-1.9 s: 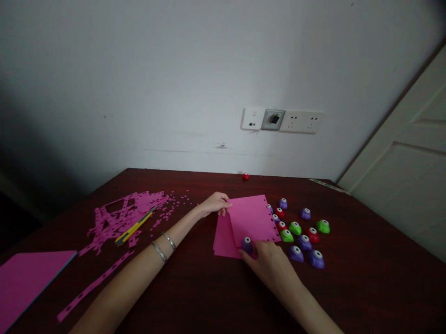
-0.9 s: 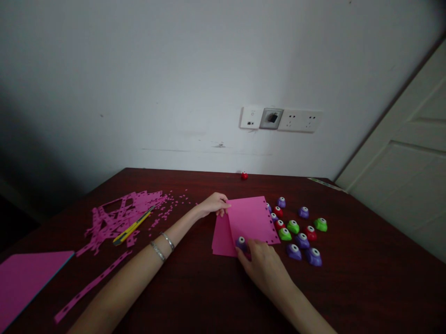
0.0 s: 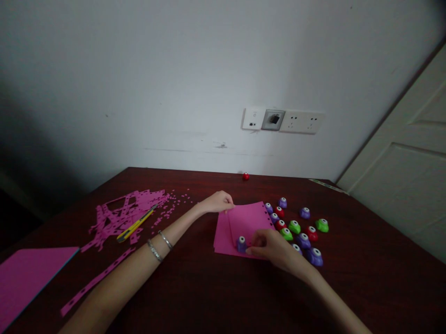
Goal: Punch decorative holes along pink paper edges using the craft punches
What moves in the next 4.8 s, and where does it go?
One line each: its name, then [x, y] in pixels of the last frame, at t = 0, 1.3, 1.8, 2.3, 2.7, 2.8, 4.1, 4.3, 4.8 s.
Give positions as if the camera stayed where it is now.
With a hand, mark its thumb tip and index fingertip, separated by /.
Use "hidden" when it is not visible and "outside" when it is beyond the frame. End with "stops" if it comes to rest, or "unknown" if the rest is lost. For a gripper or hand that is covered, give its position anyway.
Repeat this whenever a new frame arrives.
pink paper sheet with punched edges: [251, 225] [250, 221] [249, 216] [249, 216] [249, 216] [249, 216] [251, 224] stops
purple craft punch: [242, 244] [241, 244] [241, 245] [241, 246] [241, 247] [241, 246] [240, 243] [239, 244] [267, 220]
left hand: [234, 206]/[232, 209] [237, 219]/[228, 225] [249, 234]/[235, 244] [248, 244]/[233, 248] [248, 244]/[234, 247] [249, 244]/[233, 248] [241, 220]/[237, 215] stops
right hand: [249, 250]/[255, 251] [244, 235]/[258, 249] [239, 239]/[252, 250] [241, 243]/[249, 249] [241, 242]/[248, 247] [240, 242]/[248, 247] [237, 245]/[245, 253] [237, 249]/[243, 257] [263, 221]/[274, 234]

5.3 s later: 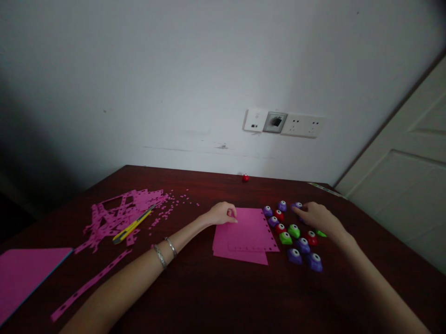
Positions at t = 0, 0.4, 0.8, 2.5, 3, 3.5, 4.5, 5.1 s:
purple craft punch: [297, 208] [293, 215] stops
red craft punch: [245, 178] [245, 178] [245, 178] [246, 176] [246, 177] [244, 168] [250, 202] [255, 214]
left hand: [238, 223]/[236, 218] [238, 223]/[236, 219] [238, 223]/[235, 219] [250, 181]/[244, 178] [248, 179]/[244, 177] [247, 170]/[242, 174] [250, 208]/[248, 204] [254, 221]/[255, 215]
right hand: [293, 208]/[299, 216] [290, 215]/[298, 222] [291, 212]/[301, 219] [265, 235]/[252, 235] unknown

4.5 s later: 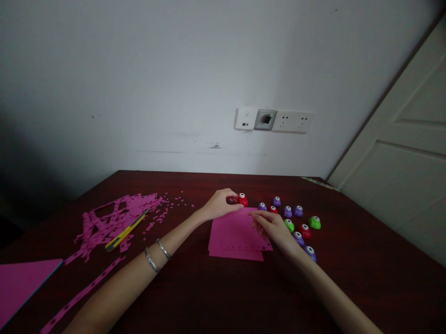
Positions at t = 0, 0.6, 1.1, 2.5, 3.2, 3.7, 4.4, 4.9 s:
pink paper sheet with punched edges: [241, 229] [241, 229] [241, 229] [241, 229] [242, 228] [239, 222] [239, 191] [246, 196]
red craft punch: [242, 199] [249, 212] [253, 219] [255, 225] [254, 226] [258, 220] [265, 206] [261, 205]
left hand: [243, 206]/[241, 202] [247, 219]/[248, 212] [251, 224]/[250, 215] [228, 223]/[224, 207] [227, 208]/[229, 205] [228, 204]/[228, 204] [221, 184]/[220, 185] [226, 192]/[225, 191]
right hand: [253, 215]/[249, 220] [251, 209]/[252, 224] [251, 212]/[251, 224] [254, 225]/[255, 232] [253, 227]/[256, 235] [257, 223]/[257, 227] [265, 206]/[262, 208] [262, 208]/[259, 208]

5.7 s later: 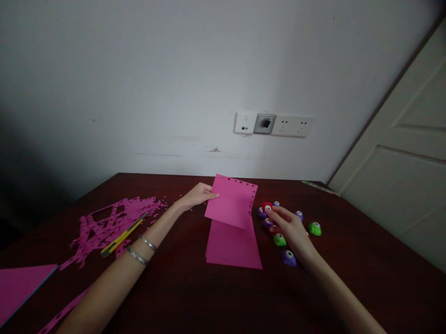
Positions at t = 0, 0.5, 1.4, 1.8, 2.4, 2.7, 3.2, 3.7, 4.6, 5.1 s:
pink paper sheet with punched edges: [231, 200] [227, 188] [230, 191] [232, 197] [228, 221] [224, 228] [225, 231] [226, 227] stops
red craft punch: [267, 208] [253, 219] [253, 218] [252, 219] [247, 243] [246, 245] [250, 248] stops
left hand: [220, 196]/[221, 198] [215, 187]/[218, 185] [218, 190]/[220, 187] [219, 195]/[222, 194] [216, 217]/[216, 221] [214, 223]/[212, 229] [221, 229]/[221, 210] [227, 246]/[233, 225] [253, 235]/[242, 246] [256, 250]/[241, 252]
right hand: [265, 210]/[263, 212] [252, 224]/[251, 222] [252, 220]/[250, 222] [251, 221]/[249, 223] [243, 243]/[251, 248] [243, 246]/[254, 254] [251, 256]/[257, 258] [251, 255]/[256, 259] [246, 242]/[258, 255] [246, 244]/[254, 255]

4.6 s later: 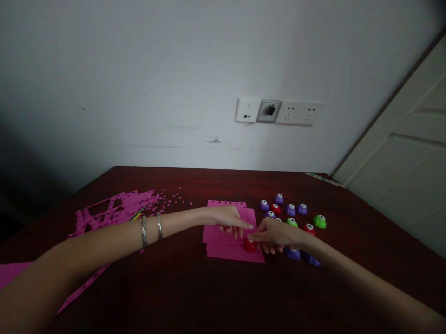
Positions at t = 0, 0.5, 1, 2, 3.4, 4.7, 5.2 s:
red craft punch: [250, 244] [251, 244] [250, 246] [250, 246] [258, 232] stops
left hand: [256, 230]/[244, 240] [259, 245]/[243, 247] [261, 246]/[243, 244] [231, 225]/[231, 218] [208, 195]/[201, 204] [215, 207]/[206, 215] [213, 215]/[209, 204]
right hand: [247, 236]/[261, 250] [248, 239]/[256, 250] [245, 241]/[256, 249] [243, 245]/[257, 251] [253, 235]/[262, 244] stops

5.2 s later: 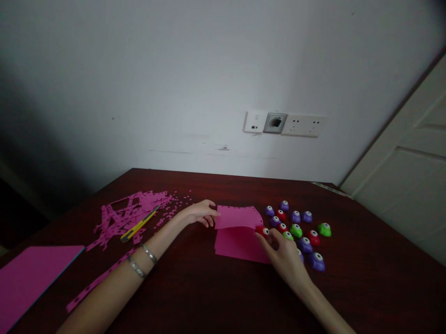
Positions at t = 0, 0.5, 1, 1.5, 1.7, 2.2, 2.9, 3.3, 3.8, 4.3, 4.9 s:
pink paper sheet with punched edges: [238, 218] [237, 204] [239, 203] [231, 202] [234, 211] [235, 218] [233, 213] [235, 217] [233, 218] [234, 222] [234, 224]
red craft punch: [263, 231] [263, 233] [260, 235] [295, 220] [320, 226] [326, 249] stops
left hand: [222, 216]/[217, 206] [219, 207]/[218, 207] [222, 206]/[221, 205] [214, 205]/[213, 204] [217, 212]/[215, 211] [218, 217]/[218, 216] [215, 214]/[217, 213] [216, 216]/[217, 215] stops
right hand: [258, 234]/[268, 247] [259, 237]/[269, 246] [257, 239]/[267, 247] [289, 224]/[299, 233] [313, 228]/[320, 236] [318, 248]/[328, 258] [274, 239]/[272, 241] [264, 243]/[261, 244] [266, 233]/[261, 230] [258, 220]/[253, 217] [260, 224]/[257, 220]

